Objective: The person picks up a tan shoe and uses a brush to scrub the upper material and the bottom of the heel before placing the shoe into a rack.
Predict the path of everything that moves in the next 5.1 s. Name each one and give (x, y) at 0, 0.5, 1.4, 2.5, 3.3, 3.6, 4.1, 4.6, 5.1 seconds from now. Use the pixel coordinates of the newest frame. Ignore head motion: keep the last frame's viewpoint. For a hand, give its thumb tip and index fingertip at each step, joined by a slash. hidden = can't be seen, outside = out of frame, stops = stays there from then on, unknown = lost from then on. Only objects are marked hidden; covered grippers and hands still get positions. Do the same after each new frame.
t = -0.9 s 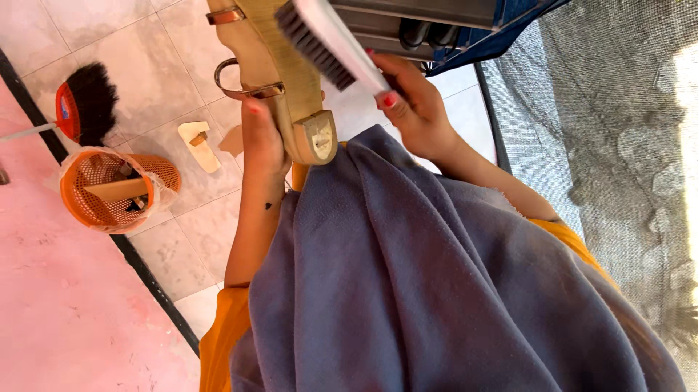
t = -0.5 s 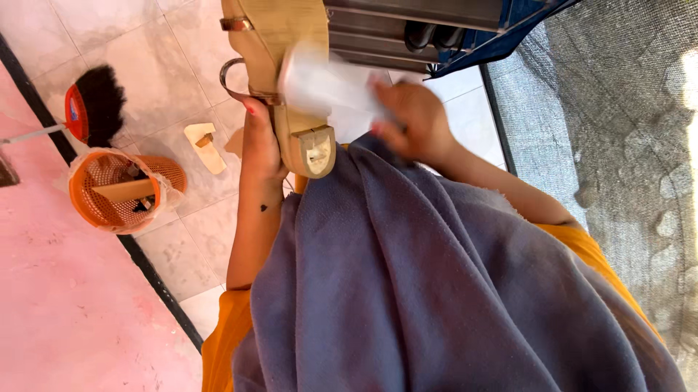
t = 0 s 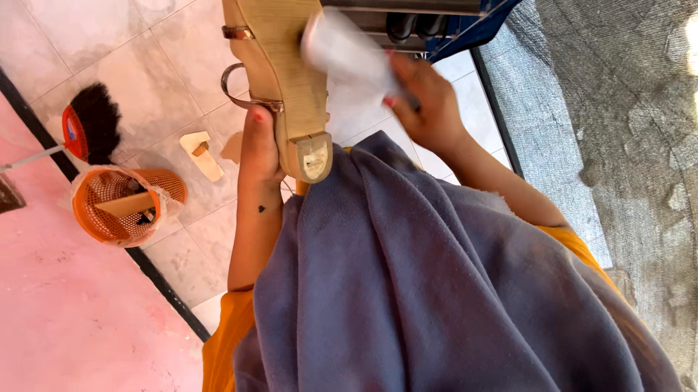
tan pointed shoe with bronze straps: (286, 74) (380, 63) (347, 67) (207, 5) outside outside (204, 14) (184, 10) (239, 36)
white shoe brush with dark bristles: (351, 60) (406, 116) (376, 104) (257, 68) (254, 67) (233, 83) (228, 90) (254, 62) (284, 34)
left hand: (255, 116)/(296, 85) (389, 125)/(385, 88) (352, 131)/(344, 93) (197, 19)/(213, 4) outside outside (162, 16)/(196, 2) (164, 17)/outside (224, 37)/outside
right hand: (386, 101)/(392, 56) (436, 136)/(440, 100) (403, 131)/(408, 90) (284, 115)/(291, 68) (274, 119)/(276, 74) (263, 126)/(255, 85) (261, 134)/(252, 91) (278, 120)/(278, 79) (305, 93)/(319, 48)

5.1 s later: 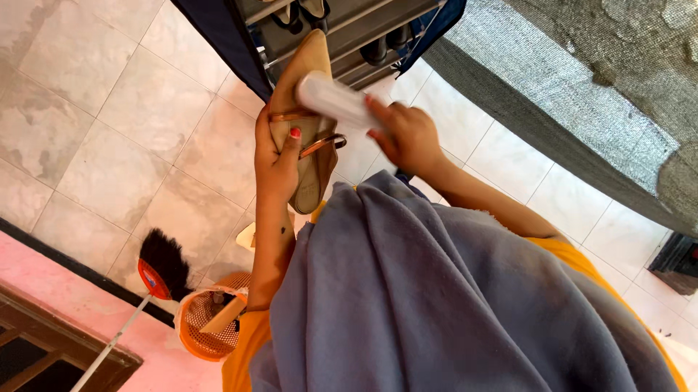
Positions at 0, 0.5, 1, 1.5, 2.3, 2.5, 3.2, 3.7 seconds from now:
tan pointed shoe with bronze straps: (303, 123) (334, 80) (403, 38) (397, 41) (365, 17) (364, 19) (358, 33) (356, 30)
white shoe brush with dark bristles: (336, 102) (389, 81) (434, 28) (419, 23) outside (412, 9) hidden hidden
left hand: (294, 130)/(277, 100) (316, 78)/(312, 73) (401, 49)/(397, 61) (417, 65)/(404, 75) (365, 30)/(364, 37) (366, 35)/(365, 41) (365, 62)/(366, 65) (363, 57)/(360, 57)
right hand: (369, 137)/(370, 97) (390, 112)/(381, 107) (432, 67)/(425, 68) (429, 58)/(420, 59) (410, 23)/(401, 18) (420, 42)/(414, 38) outside outside

